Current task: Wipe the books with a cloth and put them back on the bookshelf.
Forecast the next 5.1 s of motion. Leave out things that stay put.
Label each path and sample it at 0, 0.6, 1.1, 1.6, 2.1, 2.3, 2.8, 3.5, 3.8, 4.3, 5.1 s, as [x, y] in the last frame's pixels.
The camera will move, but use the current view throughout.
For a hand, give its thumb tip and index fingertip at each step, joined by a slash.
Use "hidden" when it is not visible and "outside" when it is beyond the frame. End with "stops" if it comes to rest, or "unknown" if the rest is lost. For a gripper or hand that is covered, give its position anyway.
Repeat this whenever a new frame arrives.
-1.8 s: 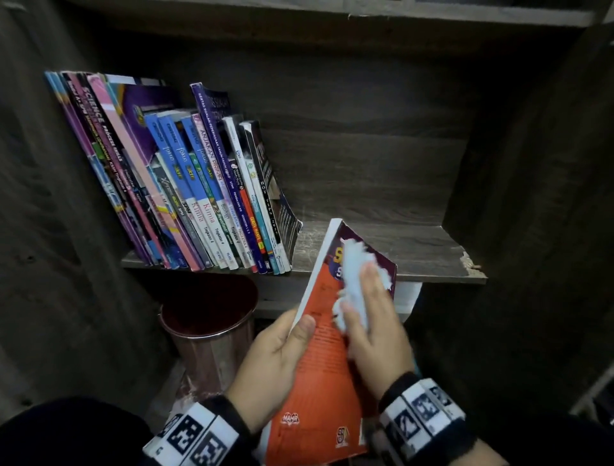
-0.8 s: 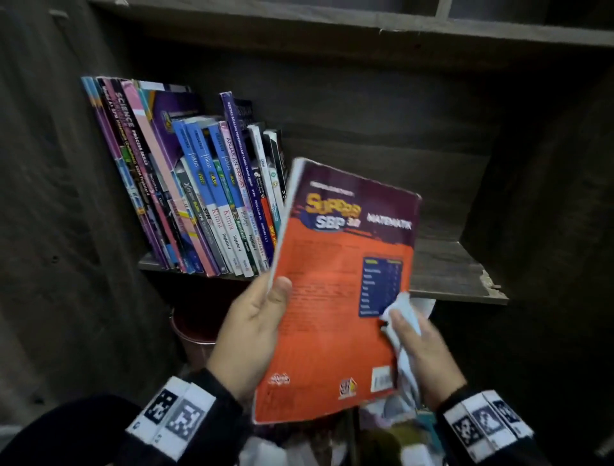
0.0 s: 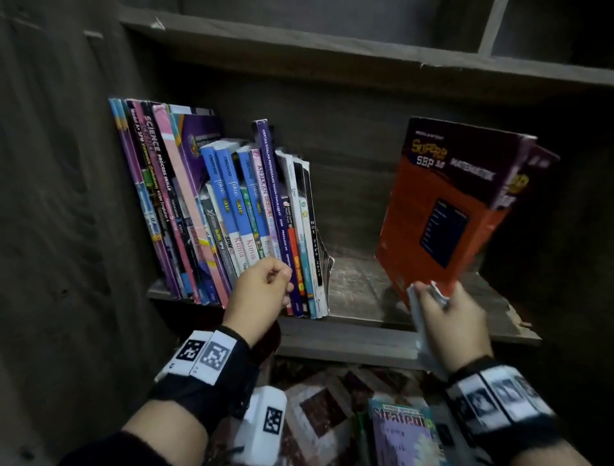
light blue cloth: [424, 327] [335, 311] [351, 306] [342, 293] [371, 333] [418, 396] outside [408, 439] [425, 408] [400, 422] [468, 366]
orange Matematik workbook: [451, 213] [323, 228] [322, 238] stops
purple Terima Kasih, Luka novel: [408, 444] [408, 444] [408, 444] [408, 444] [408, 444] [408, 444] outside [394, 453] [424, 404] [422, 394] [437, 381]
left hand: [285, 267]/[294, 275] [287, 277]/[294, 277] [291, 282]/[297, 280] [299, 284]/[299, 284] [316, 330]/[317, 340] [335, 372]/[332, 382] [384, 456]/outside [387, 425]/[382, 430] [411, 386]/[398, 400] [372, 371]/[372, 397] [399, 411]/[411, 361]
right hand: [417, 285]/[419, 287] [308, 320]/[319, 263] [354, 323]/[332, 298] [331, 256]/[329, 270] [358, 300]/[352, 301] [409, 372]/[400, 369] outside/[429, 453] [399, 431]/[412, 410] [415, 422]/[426, 387] [404, 455]/[398, 386] [421, 389]/[412, 343]

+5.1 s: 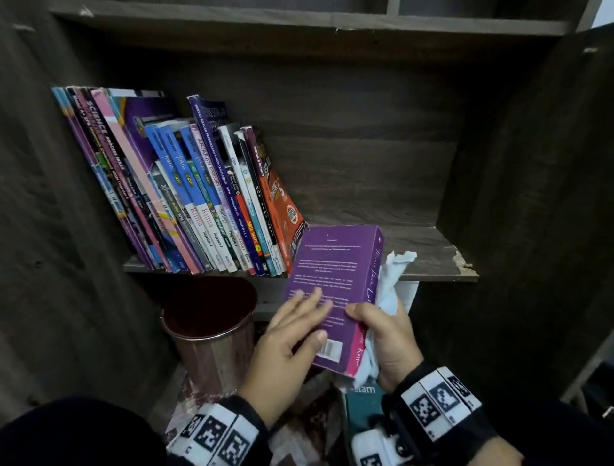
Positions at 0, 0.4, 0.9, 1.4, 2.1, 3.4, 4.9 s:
light blue cloth: [387, 293] [384, 279] [358, 286] [367, 281] [393, 323] [312, 235] [406, 414]
purple Terima Kasih, Luka novel: [336, 296] [311, 302] [330, 351] [326, 325] [335, 289] [291, 217] [286, 216]
teal Pendidikan Islam workbook: [365, 408] [365, 408] [365, 408] [365, 408] [365, 408] [365, 408] [382, 412]
left hand: [328, 332]/[331, 290] [275, 289]/[291, 284] [328, 334]/[326, 310] [326, 326]/[323, 295] [315, 270]/[324, 253] [254, 234]/[258, 231] [358, 432]/[360, 417]
right hand: [345, 313]/[347, 282] [346, 300]/[355, 273] [353, 289]/[356, 266] [355, 285]/[365, 264] [374, 311]/[346, 291] [301, 205]/[304, 220] [389, 416]/[419, 398]

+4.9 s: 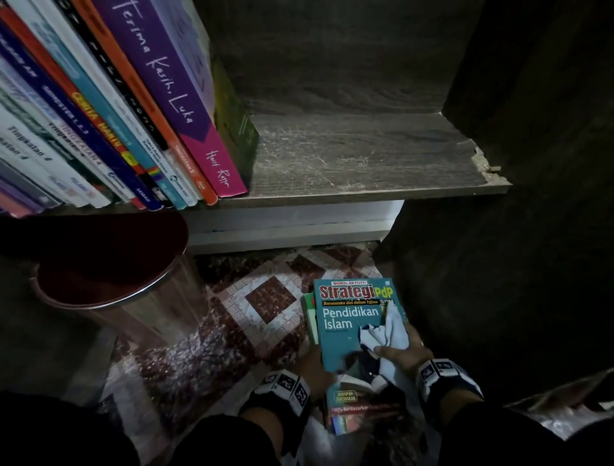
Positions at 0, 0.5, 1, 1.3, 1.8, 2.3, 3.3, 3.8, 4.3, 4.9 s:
light blue cloth: [386, 344] [385, 345] [344, 349] [328, 354] [343, 277] [279, 236] [395, 234] [388, 243] [359, 298] [441, 236]
teal Pendidikan Islam workbook: [360, 351] [354, 348] [325, 341] [337, 332] [323, 333] [300, 292] [319, 345] hidden hidden [247, 203]
green M 7.0 book: [310, 322] [310, 322] [283, 316] [320, 333] stops
left hand: [333, 375]/[335, 355] [332, 393]/[322, 355] [295, 356]/[284, 350] [307, 345]/[313, 327] [297, 363]/[329, 325] [230, 322]/[254, 268] [229, 359]/[258, 280] [228, 391]/[250, 275] [105, 382]/[266, 247] [198, 259]/[192, 202]
right hand: [367, 351]/[399, 324] [366, 359]/[393, 324] [332, 361]/[362, 324] [311, 357]/[334, 333] [321, 292]/[338, 257] [266, 284]/[310, 183] [398, 203]/[408, 164] [386, 202]/[417, 153] [258, 278]/[278, 156] [374, 215]/[411, 127]

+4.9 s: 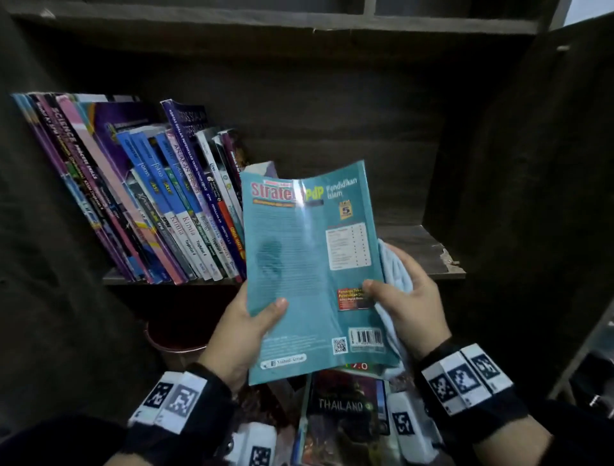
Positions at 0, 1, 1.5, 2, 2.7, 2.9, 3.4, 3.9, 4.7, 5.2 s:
light blue cloth: [395, 293] [375, 251] [324, 283] [386, 347] [366, 263] [308, 269] [315, 261] [332, 258] [322, 248] [353, 269]
teal Pendidikan Islam workbook: [315, 274] [332, 322] [326, 318] [307, 264] [335, 179] [280, 197] [279, 204] [283, 208] stops
left hand: [287, 300]/[284, 275] [310, 330]/[327, 308] [300, 317]/[313, 316] [258, 288]/[277, 273] [255, 250]/[259, 240] [254, 252]/[258, 247] [255, 255]/[258, 249] [255, 256]/[261, 252] [258, 259]/[260, 257] [280, 285]/[284, 278]
right hand: [365, 283]/[377, 246] [368, 267]/[374, 234] [315, 317]/[312, 277] [362, 300]/[342, 284] [356, 244]/[369, 221] [288, 254]/[302, 233] [298, 278]/[305, 248] [337, 212]/[341, 221] [329, 222]/[328, 228] [358, 242]/[350, 247]

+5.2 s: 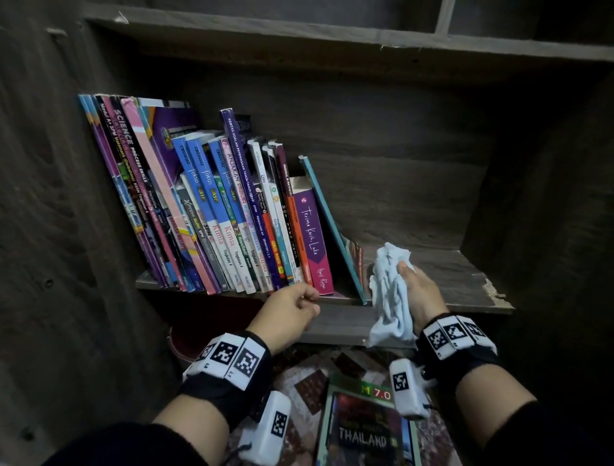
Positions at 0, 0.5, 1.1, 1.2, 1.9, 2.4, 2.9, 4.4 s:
light blue cloth: [390, 293] [348, 274] [350, 283] [355, 285] [345, 279] [350, 286] [378, 287] [349, 280]
teal Pendidikan Islam workbook: [336, 233] [323, 218] [324, 220] [326, 220] [325, 215] [324, 220] [339, 231] [326, 217]
left hand: [318, 305]/[323, 298] [295, 275]/[297, 257] [300, 279]/[307, 272] [300, 280]/[307, 274] [295, 274]/[301, 269] [293, 277]/[299, 271] [299, 279]/[308, 274] [328, 238]/[322, 242]
right hand: [399, 265]/[388, 269] [336, 244]/[336, 260] [352, 249]/[357, 260] [359, 250]/[363, 262] [340, 248]/[342, 263] [353, 252]/[354, 263] [384, 256]/[382, 267] [331, 307]/[333, 263]

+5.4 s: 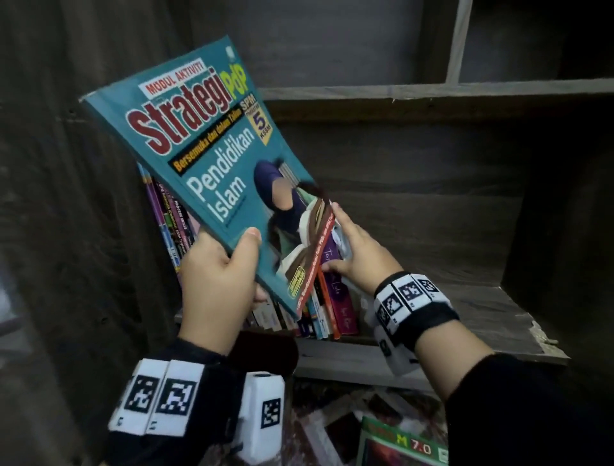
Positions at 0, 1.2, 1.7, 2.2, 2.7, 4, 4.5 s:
light blue cloth: [353, 279] [373, 331] [371, 315] outside outside [449, 366] [358, 423]
purple Terima Kasih, Luka novel: [340, 293] [340, 271] [340, 274] [337, 261] stops
teal Pendidikan Islam workbook: [225, 173] [322, 255] stops
dark Thailand story book: outside outside outside outside outside [397, 438] [365, 412]
left hand: [248, 226]/[250, 233] [340, 309]/[334, 321] [345, 343]/[331, 356] outside outside [356, 390]/[349, 367] [325, 370]/[346, 358]
right hand: [323, 263]/[338, 198] [349, 306]/[347, 274] [360, 318]/[359, 294] outside outside [412, 403]/[418, 350] outside/[328, 417]

